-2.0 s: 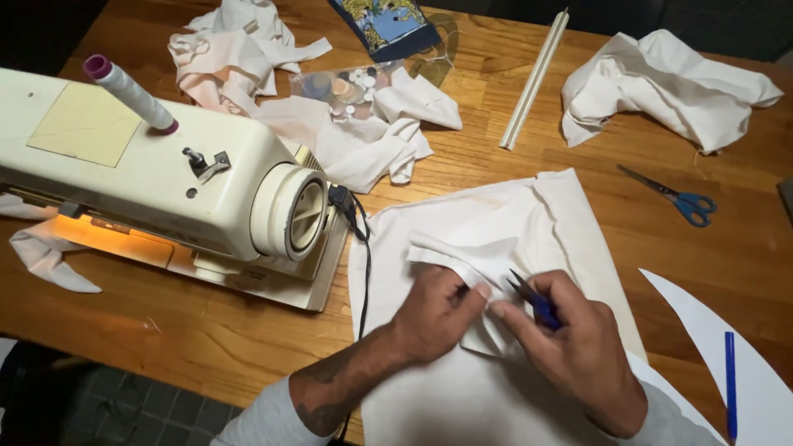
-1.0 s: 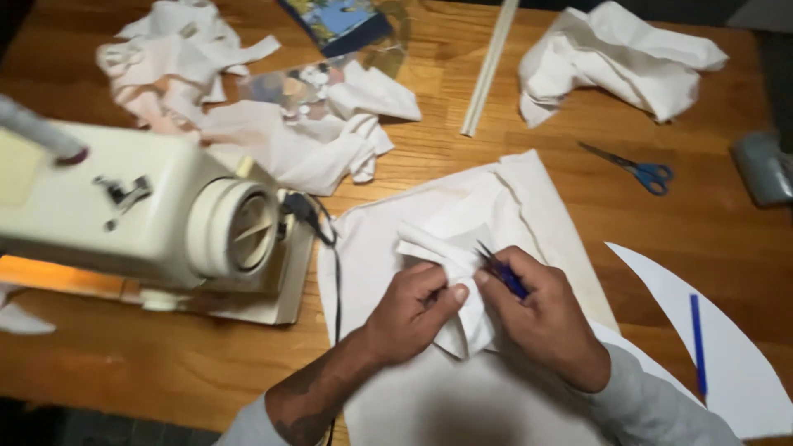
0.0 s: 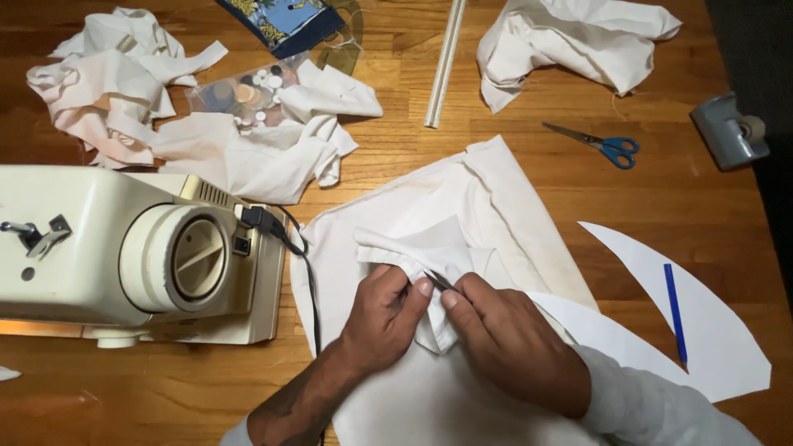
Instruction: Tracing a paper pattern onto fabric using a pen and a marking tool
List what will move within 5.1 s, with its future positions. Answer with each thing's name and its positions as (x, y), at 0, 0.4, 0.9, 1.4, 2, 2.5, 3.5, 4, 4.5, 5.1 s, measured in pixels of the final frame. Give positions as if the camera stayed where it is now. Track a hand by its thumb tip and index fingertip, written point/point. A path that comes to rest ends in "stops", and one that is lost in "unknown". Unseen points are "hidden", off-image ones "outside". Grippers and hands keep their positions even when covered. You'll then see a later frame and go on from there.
blue thread snips: (451, 290) (447, 286) (447, 286) (448, 286) (444, 287) (443, 287) (444, 289) (468, 277) (458, 278) (455, 298)
left hand: (423, 282)/(401, 308) (424, 280)/(410, 309) (423, 280)/(410, 307) (431, 287)/(426, 307) (426, 284)/(417, 311) (421, 284)/(418, 319) (419, 283)/(417, 318) (432, 292)/(428, 315) (430, 288)/(408, 325) (414, 276)/(398, 306)
right hand: (448, 300)/(472, 321) (447, 298)/(468, 319) (448, 296)/(468, 319) (448, 296)/(471, 319) (444, 299)/(467, 317) (444, 298)/(469, 321) (446, 299)/(470, 321) (439, 290)/(446, 290) (447, 288)/(455, 286) (448, 312)/(472, 325)

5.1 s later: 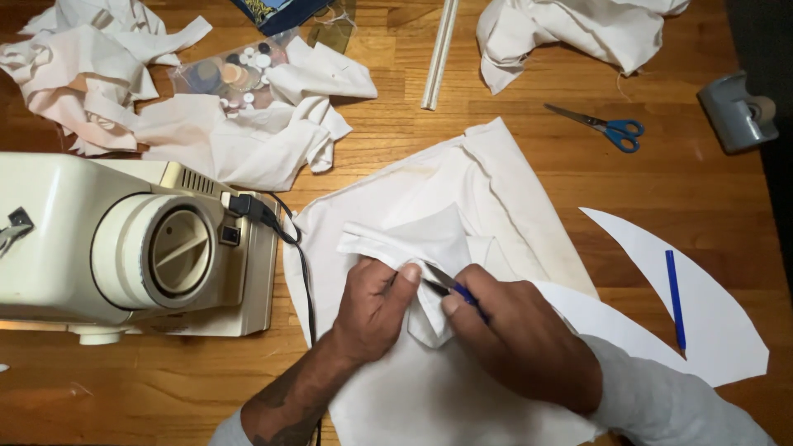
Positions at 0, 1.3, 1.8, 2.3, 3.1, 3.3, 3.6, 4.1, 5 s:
blue thread snips: (456, 289) (442, 278) (441, 277) (448, 281) (453, 276) (458, 275) (463, 269) (467, 261) (446, 275)
left hand: (414, 267)/(397, 297) (414, 272)/(396, 306) (418, 276)/(402, 306) (414, 273)/(404, 303) (435, 293)/(409, 313) (430, 288)/(399, 314) (431, 292)/(393, 319) (426, 274)/(435, 280) (423, 272)/(417, 286)
right hand: (449, 303)/(473, 316) (446, 289)/(474, 313) (447, 288)/(476, 313) (447, 292)/(476, 312) (450, 291)/(463, 291) (452, 285)/(451, 279) (457, 282)/(456, 279) (445, 272)/(458, 267) (449, 290)/(478, 310)

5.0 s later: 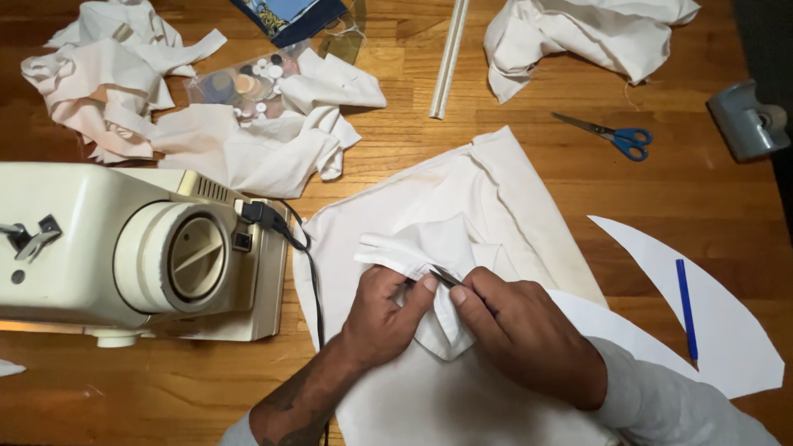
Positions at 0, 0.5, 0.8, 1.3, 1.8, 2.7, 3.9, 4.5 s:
blue thread snips: (454, 281) (451, 282) (452, 283) (462, 289) (468, 271) (460, 286) (467, 290) (465, 288)
left hand: (431, 278)/(425, 292) (435, 282)/(429, 298) (437, 281)/(435, 297) (439, 286)/(445, 288) (437, 284)/(414, 310) (435, 285)/(419, 310) (429, 279)/(409, 301) (430, 278)/(417, 302)
right hand: (457, 296)/(485, 316) (456, 295)/(478, 313) (455, 294)/(480, 316) (456, 295)/(479, 314) (472, 265)/(494, 310) (456, 299)/(457, 293) (462, 299)/(486, 317) (463, 291)/(486, 319)

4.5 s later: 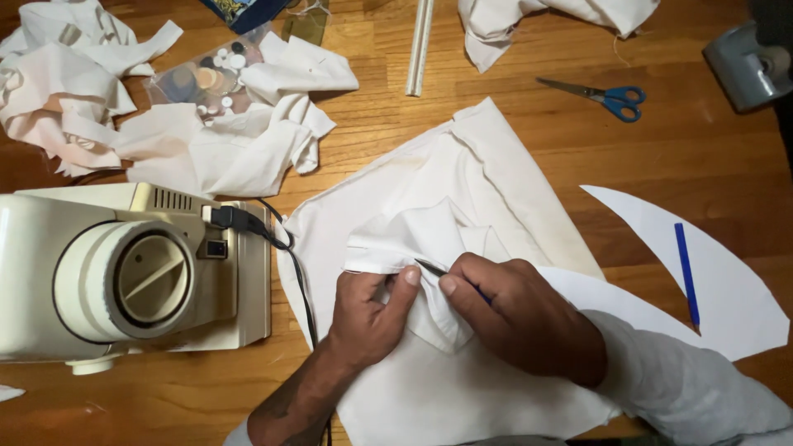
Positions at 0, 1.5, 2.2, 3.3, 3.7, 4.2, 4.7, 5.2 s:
large white fabric piece: (434, 282) (433, 266) (449, 259) (440, 265) stops
left hand: (412, 270)/(402, 295) (411, 275)/(423, 261) (426, 286)/(418, 307) (418, 280)/(426, 274) (415, 278)/(419, 280) (423, 283)/(425, 288) (428, 285)/(431, 293) (428, 288)/(431, 293)
right hand: (448, 280)/(475, 306) (439, 289)/(457, 303) (449, 277)/(447, 287) (445, 296)/(458, 298) (449, 292)/(457, 294) (441, 296)/(470, 308) stops

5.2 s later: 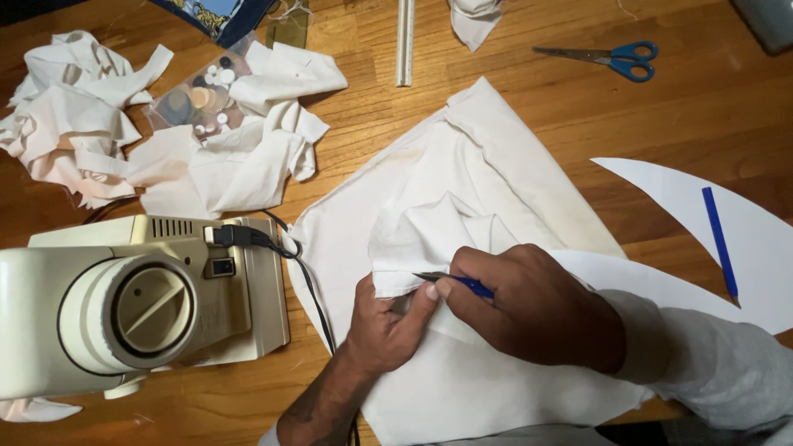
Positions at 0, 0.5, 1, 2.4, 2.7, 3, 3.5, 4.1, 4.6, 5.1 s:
large white fabric piece: (444, 260) (445, 261) (444, 271) (446, 261) (448, 261) (448, 261) (447, 260) (446, 260) (456, 280) (478, 350)
blue thread snips: (457, 281) (459, 278) (464, 260) (456, 278) (456, 281) (456, 281) (452, 279) (452, 278) (470, 229) (563, 260)
left hand: (433, 286)/(439, 290) (417, 287)/(428, 291) (413, 279)/(427, 285) (411, 277)/(416, 290) (417, 280)/(419, 294) (415, 279)/(418, 297) (419, 282)/(422, 295) (419, 283)/(429, 288) (420, 300)/(407, 316) (304, 388)/(310, 376)
right hand: (448, 293)/(478, 300) (447, 285)/(485, 297) (437, 293)/(438, 255) (448, 291)/(471, 299) (446, 292)/(468, 302) (447, 288)/(477, 303) (443, 282)/(476, 303) (445, 281)/(475, 300) (444, 236)/(440, 229) (564, 266)/(525, 253)

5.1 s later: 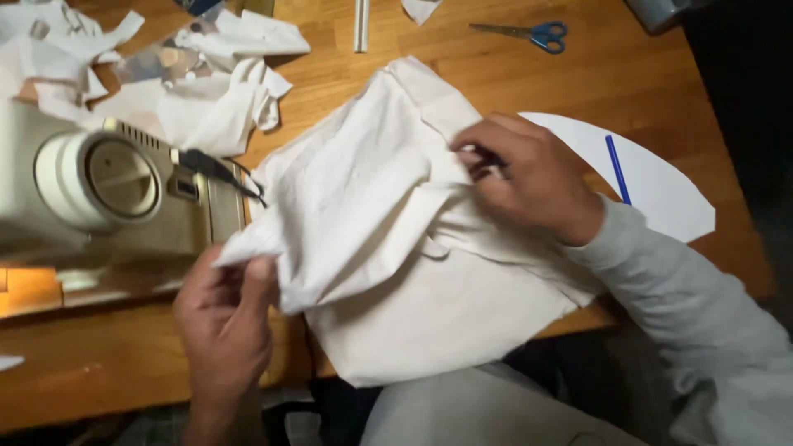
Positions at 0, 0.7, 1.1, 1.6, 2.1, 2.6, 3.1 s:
large white fabric piece: (415, 229) (423, 250) (469, 228) (457, 216) (444, 211) (447, 213) (456, 209)
blue thread snips: (483, 156) (560, 50) (500, 144) (418, 103) (375, 178) (404, 194) (438, 109)
left hand: (262, 256)/(267, 254) (396, 300)/(403, 298) (445, 245)/(449, 214) (349, 198)/(340, 212) (315, 164)/(307, 168) (323, 187)/(317, 186) (347, 217)/(334, 180)
right hand: (485, 163)/(453, 151) (547, 72)/(563, 72) (496, 160)/(510, 157) (422, 113)/(404, 95) (354, 167)/(356, 160) (378, 185)/(391, 177) (435, 133)/(413, 119)

